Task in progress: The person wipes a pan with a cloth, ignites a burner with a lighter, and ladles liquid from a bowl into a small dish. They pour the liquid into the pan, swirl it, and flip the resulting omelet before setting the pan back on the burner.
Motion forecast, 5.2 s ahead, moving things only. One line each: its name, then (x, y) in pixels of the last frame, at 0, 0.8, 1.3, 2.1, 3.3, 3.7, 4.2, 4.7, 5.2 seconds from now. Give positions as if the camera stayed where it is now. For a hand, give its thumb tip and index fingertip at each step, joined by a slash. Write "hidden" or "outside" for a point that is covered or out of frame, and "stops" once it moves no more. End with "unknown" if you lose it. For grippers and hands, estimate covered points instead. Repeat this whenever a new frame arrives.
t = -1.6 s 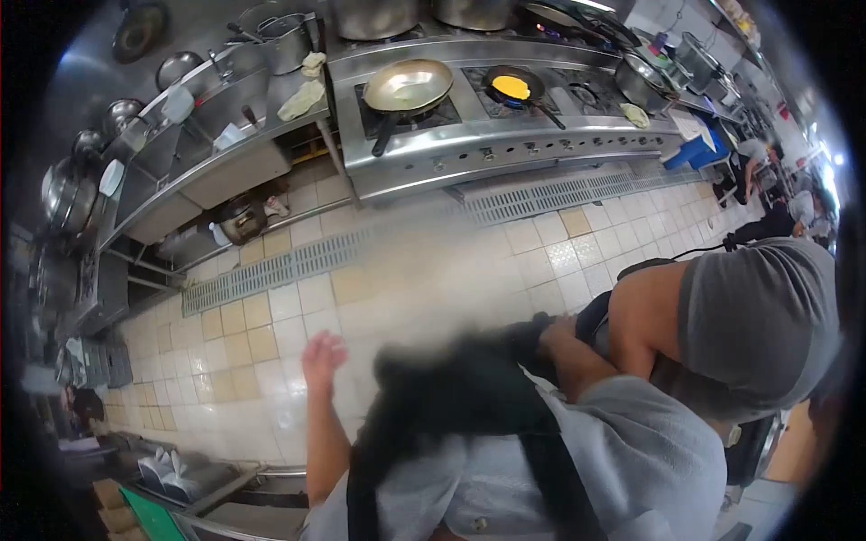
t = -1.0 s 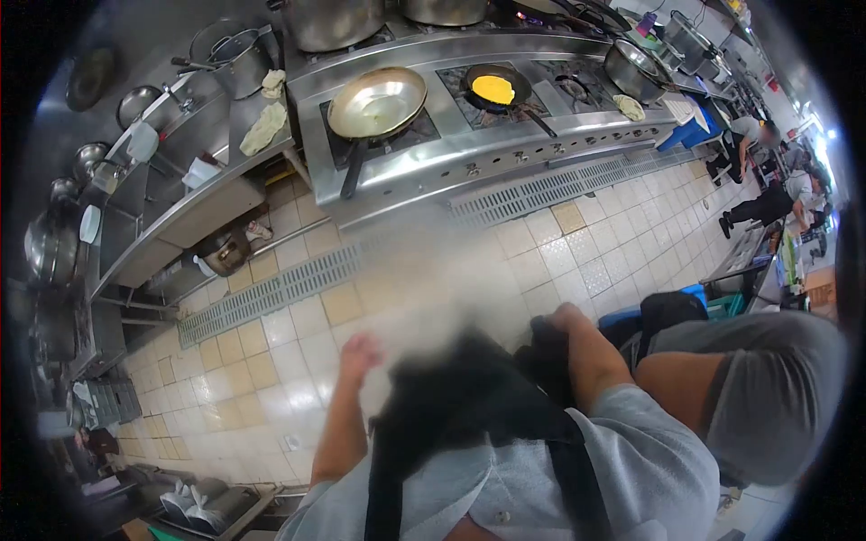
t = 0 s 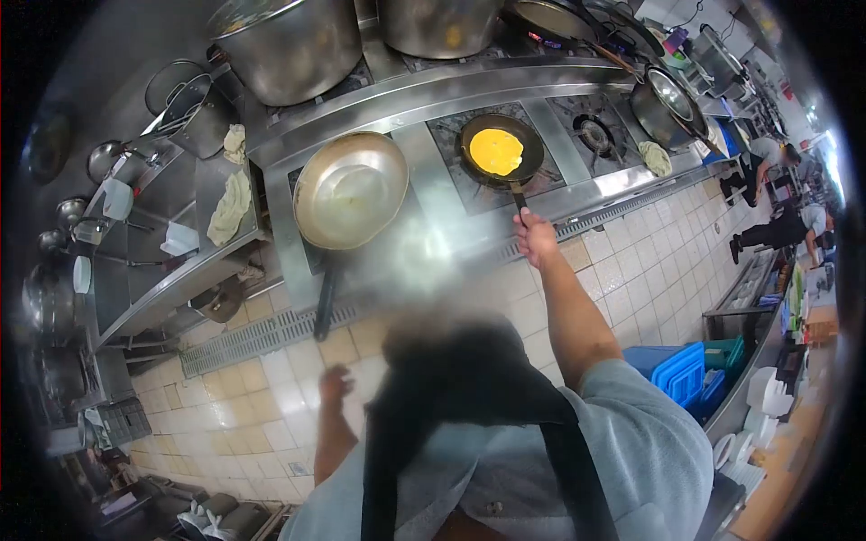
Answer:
small black frying pan with yellow egg: (501, 149) (529, 116) (523, 137) (513, 106) (525, 112) (537, 182) (520, 181) (529, 111) (501, 167)
left hand: (345, 371)/(343, 365) (390, 382)/(390, 375) (387, 366)/(387, 366) (386, 372)/(380, 369) (378, 372)/(380, 379) (389, 390)/(381, 381) (379, 377)/(380, 372) (389, 384)/(384, 384) (386, 382)/(387, 385)
right hand: (522, 208)/(518, 218) (559, 188)/(553, 198) (562, 207)/(556, 217) (556, 196)/(550, 204) (571, 222)/(562, 226) (587, 243)/(581, 249) (575, 264)/(565, 271) (582, 228)/(566, 228) (574, 240)/(560, 246)

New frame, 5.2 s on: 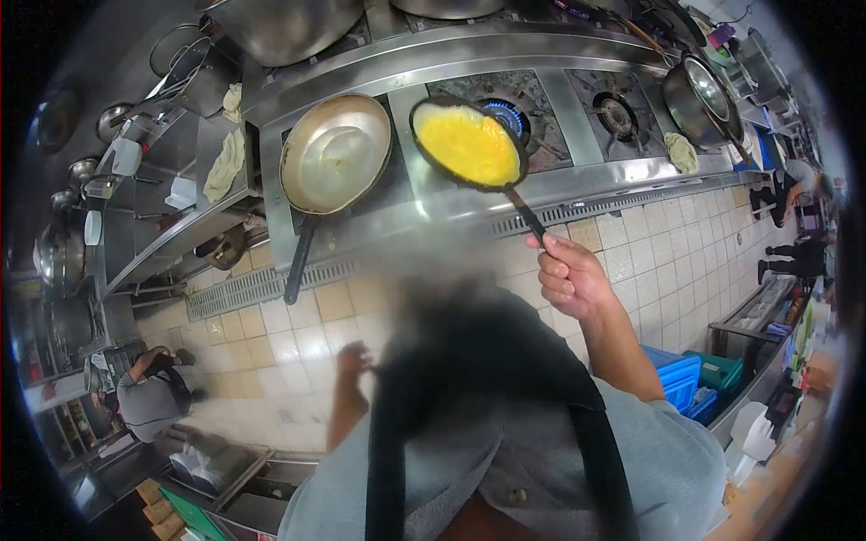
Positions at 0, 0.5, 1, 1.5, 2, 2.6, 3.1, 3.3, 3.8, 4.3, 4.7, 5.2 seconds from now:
small black frying pan with yellow egg: (468, 143) (509, 156) (512, 102) (480, 124) (492, 186) (517, 178) (510, 133) (507, 125) (507, 118) (506, 119) (502, 120) (504, 129)
left hand: (365, 345)/(366, 347) (371, 343)/(368, 339) (364, 330)/(364, 329) (363, 331)/(363, 339) (365, 329)/(365, 328) (366, 333)/(368, 332) (358, 325)/(360, 323) (355, 328)/(357, 326) (363, 347)/(366, 340) (398, 357)/(394, 354) (397, 364)/(397, 364) (406, 399)/(409, 401)
right hand: (553, 234)/(536, 239) (568, 250)/(560, 252) (564, 224)/(549, 222) (561, 215)/(544, 217) (575, 252)/(561, 258) (571, 256)/(559, 259) (545, 214)/(536, 215) (538, 204)/(529, 204) (532, 197)/(525, 199) (537, 199)/(529, 204) (534, 201)/(524, 202) (527, 185)/(516, 184)

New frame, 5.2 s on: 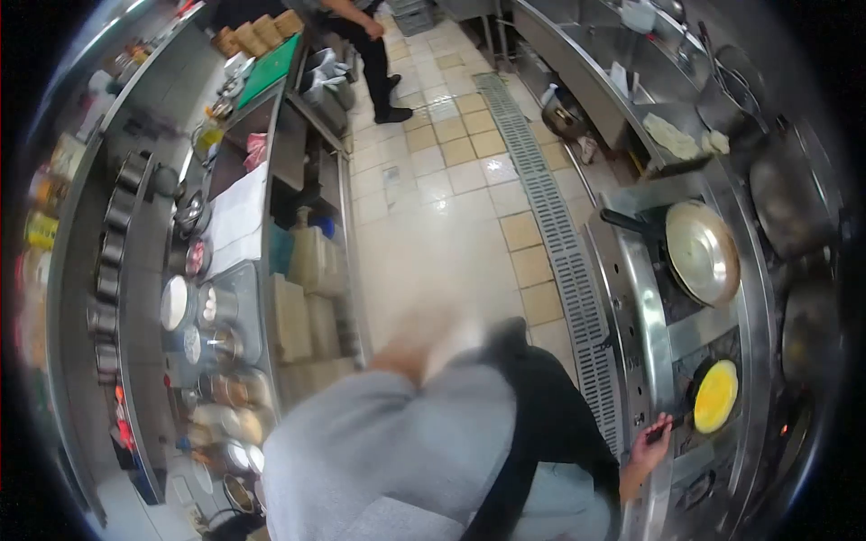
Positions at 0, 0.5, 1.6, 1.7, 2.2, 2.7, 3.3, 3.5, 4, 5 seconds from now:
small black frying pan with yellow egg: (713, 396) (717, 405) (753, 418) (754, 414) (730, 425) (726, 449) (715, 466) (713, 464) (717, 415) (717, 394)
left hand: (457, 314)/(451, 316) (443, 340)/(446, 329) (523, 352)/(524, 349) (523, 352)/(525, 350) (514, 359)/(516, 355) (513, 362)/(511, 360) (518, 358)/(518, 355) (508, 362)/(509, 354) (519, 360)/(512, 357) (498, 357)/(493, 353)
right hand: (669, 421)/(670, 411) (679, 435)/(681, 428) (693, 476)/(691, 465) (695, 475)/(694, 463) (693, 481)/(691, 471) (670, 500)/(672, 492) (677, 515)/(678, 508) (677, 510)/(677, 504) (673, 460)/(675, 453) (695, 454)/(688, 450)

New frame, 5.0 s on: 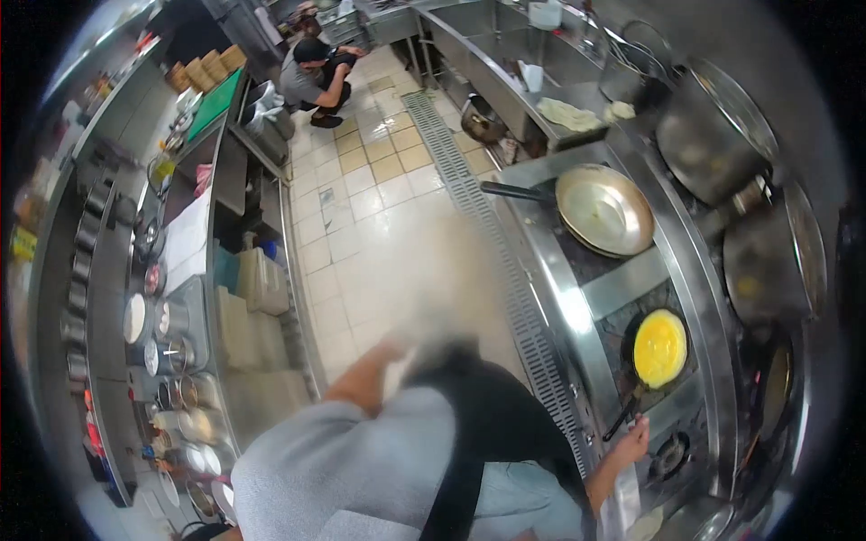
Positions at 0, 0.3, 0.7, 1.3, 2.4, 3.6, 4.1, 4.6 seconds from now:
left hand: (416, 341)/(414, 339) (383, 335)/(382, 335) (337, 324)/(337, 325) (317, 292)/(320, 296) (264, 212)/(265, 213) (319, 233)/(327, 235) (381, 201)/(389, 199) (440, 197)/(445, 202)
right hand: (646, 413)/(638, 411) (602, 329)/(593, 341) (465, 253)/(469, 239) (382, 135)/(382, 132) (312, 107)/(315, 107) (287, 126)/(287, 130) (287, 161)/(289, 165) (324, 175)/(326, 176)

